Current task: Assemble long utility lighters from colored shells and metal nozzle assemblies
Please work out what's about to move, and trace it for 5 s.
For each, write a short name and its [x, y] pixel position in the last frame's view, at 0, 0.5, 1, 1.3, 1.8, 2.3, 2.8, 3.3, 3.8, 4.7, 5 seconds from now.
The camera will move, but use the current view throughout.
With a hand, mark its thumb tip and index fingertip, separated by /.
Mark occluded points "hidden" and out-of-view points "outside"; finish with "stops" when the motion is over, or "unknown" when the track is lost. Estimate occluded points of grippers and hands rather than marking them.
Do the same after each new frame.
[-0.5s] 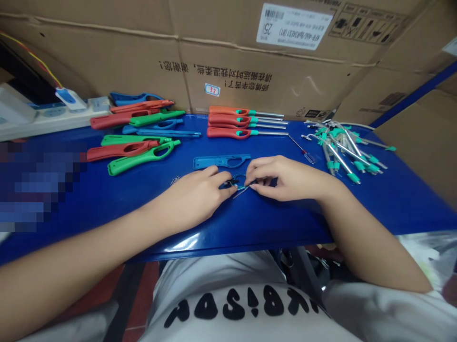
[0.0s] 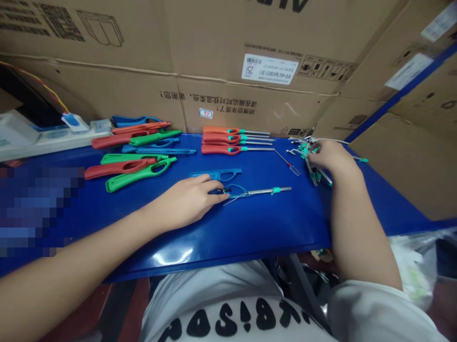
small green plastic trigger: hidden hidden [285, 143] [259, 175] [247, 177] [233, 192] [228, 192] stops

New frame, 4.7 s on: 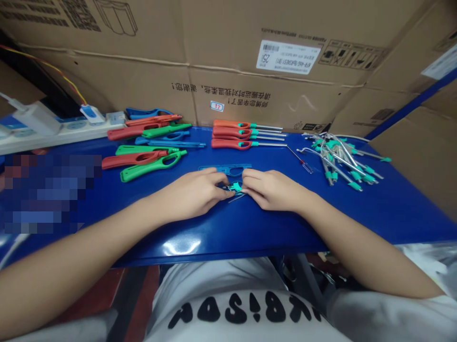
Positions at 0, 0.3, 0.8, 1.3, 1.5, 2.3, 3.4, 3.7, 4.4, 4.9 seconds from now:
blue lighter shell half with metal nozzle: [240, 189] [240, 189] [240, 188] [238, 187] [238, 185] [236, 185] stops
small green plastic trigger: [236, 188] [237, 189] [237, 189] [234, 189] [237, 187] [234, 189] [232, 181] stops
left hand: [221, 195]/[236, 198] [221, 196]/[236, 197] [226, 198]/[232, 181] [223, 198]/[231, 181] [224, 197]/[231, 184] [235, 194]/[234, 189] [227, 186]/[228, 181] [225, 185]/[227, 182] [232, 187]/[231, 174] [231, 183]/[228, 181]
right hand: [244, 190]/[247, 194] [246, 191]/[248, 197] [250, 192]/[248, 195] [244, 192]/[244, 196] [242, 191]/[241, 186] [237, 193]/[231, 186] [236, 188]/[232, 175] stops

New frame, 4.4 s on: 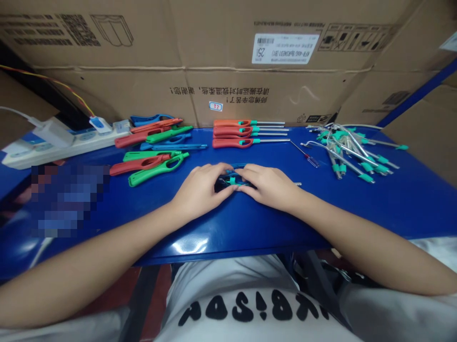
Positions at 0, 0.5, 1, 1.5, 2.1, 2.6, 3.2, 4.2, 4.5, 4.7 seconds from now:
left hand: [235, 186]/[233, 173] [233, 182]/[230, 180] [233, 183]/[230, 178] [233, 182]/[230, 178] [231, 184]/[228, 179] [231, 183]/[229, 177] [228, 177]/[232, 174] [230, 186]/[232, 183] stops
right hand: [238, 187]/[233, 174] [237, 188]/[233, 174] [237, 187]/[232, 171] [238, 186]/[232, 173] [237, 187]/[231, 173] [238, 186]/[231, 173] [240, 183]/[234, 172] [248, 185]/[240, 176] [247, 185]/[241, 176] [243, 183]/[240, 176]

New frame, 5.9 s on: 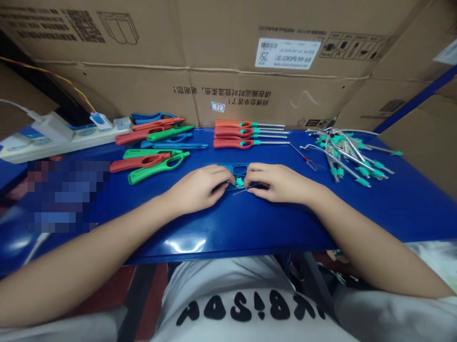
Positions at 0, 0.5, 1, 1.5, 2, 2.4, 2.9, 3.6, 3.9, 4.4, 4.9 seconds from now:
clear lighter fuel tank: hidden hidden hidden hidden hidden hidden [261, 155] [224, 166] [224, 167] [224, 169] [224, 170]
left hand: [227, 186]/[235, 186] [228, 191]/[237, 189] [226, 191]/[236, 188] [226, 191]/[236, 179] [227, 191]/[243, 185] [227, 190]/[243, 186] [238, 186]/[242, 163] [233, 168]/[231, 165] [230, 168]/[228, 173] [227, 167]/[230, 174] [233, 170]/[228, 172]
right hand: [252, 190]/[247, 190] [252, 194]/[251, 193] [253, 192]/[250, 190] [251, 191]/[249, 186] [333, 144]/[329, 137] [327, 153]/[336, 152] [255, 149]/[265, 155] [247, 187]/[240, 185] [244, 192]/[243, 192] [244, 191]/[239, 190] [242, 181]/[244, 183]

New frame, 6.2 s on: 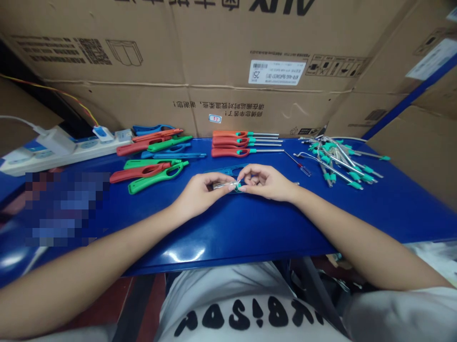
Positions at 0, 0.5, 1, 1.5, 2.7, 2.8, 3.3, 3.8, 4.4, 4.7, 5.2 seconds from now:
right hand: [240, 192]/[239, 182] [241, 190]/[242, 182] [240, 184]/[238, 183] [240, 184]/[240, 188] [241, 185]/[238, 188] [241, 185]/[239, 188] [241, 185]/[241, 189] [238, 185]/[240, 190] [236, 182]/[241, 183] stops

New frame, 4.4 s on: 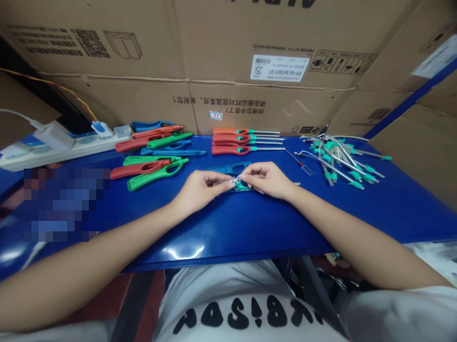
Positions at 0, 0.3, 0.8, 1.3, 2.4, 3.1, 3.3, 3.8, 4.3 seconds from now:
left hand: [238, 185]/[235, 182] [239, 185]/[236, 181] [237, 183]/[236, 181] [239, 184]/[237, 182] [233, 184]/[230, 178] [229, 189]/[229, 187] stops
right hand: [237, 180]/[241, 181] [235, 181]/[241, 181] [234, 180]/[242, 181] [236, 182]/[243, 183] [242, 170]/[241, 176] [242, 170]/[241, 173] [241, 174]/[238, 175] [236, 184]/[233, 174] [244, 176]/[242, 174]

